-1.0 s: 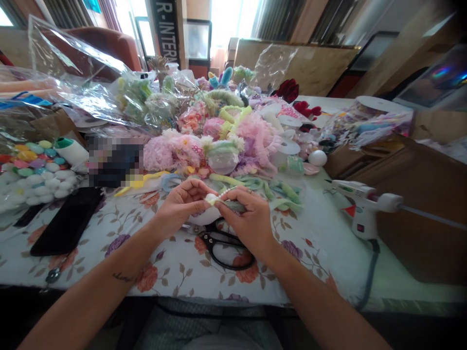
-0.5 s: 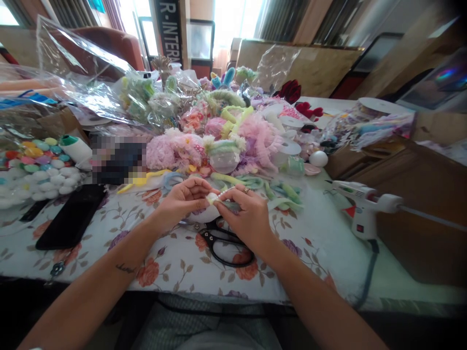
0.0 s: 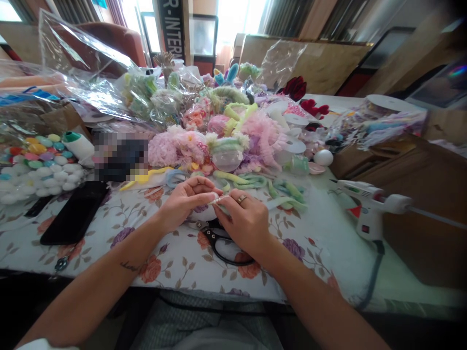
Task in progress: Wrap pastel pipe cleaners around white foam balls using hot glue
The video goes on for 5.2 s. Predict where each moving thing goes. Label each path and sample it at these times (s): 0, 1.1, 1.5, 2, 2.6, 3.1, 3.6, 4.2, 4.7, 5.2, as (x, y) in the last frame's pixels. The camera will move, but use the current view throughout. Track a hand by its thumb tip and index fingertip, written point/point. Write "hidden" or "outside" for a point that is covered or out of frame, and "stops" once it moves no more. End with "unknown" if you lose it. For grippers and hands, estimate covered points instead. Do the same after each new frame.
right hand: (218, 200)/(220, 207) (221, 197)/(218, 196) (223, 200)/(216, 201) (223, 202)/(216, 203) (221, 203)/(215, 206) (218, 197)/(221, 196) (220, 197)/(220, 198) (219, 197)/(221, 199) (220, 200)/(219, 206) (222, 198)/(221, 203)

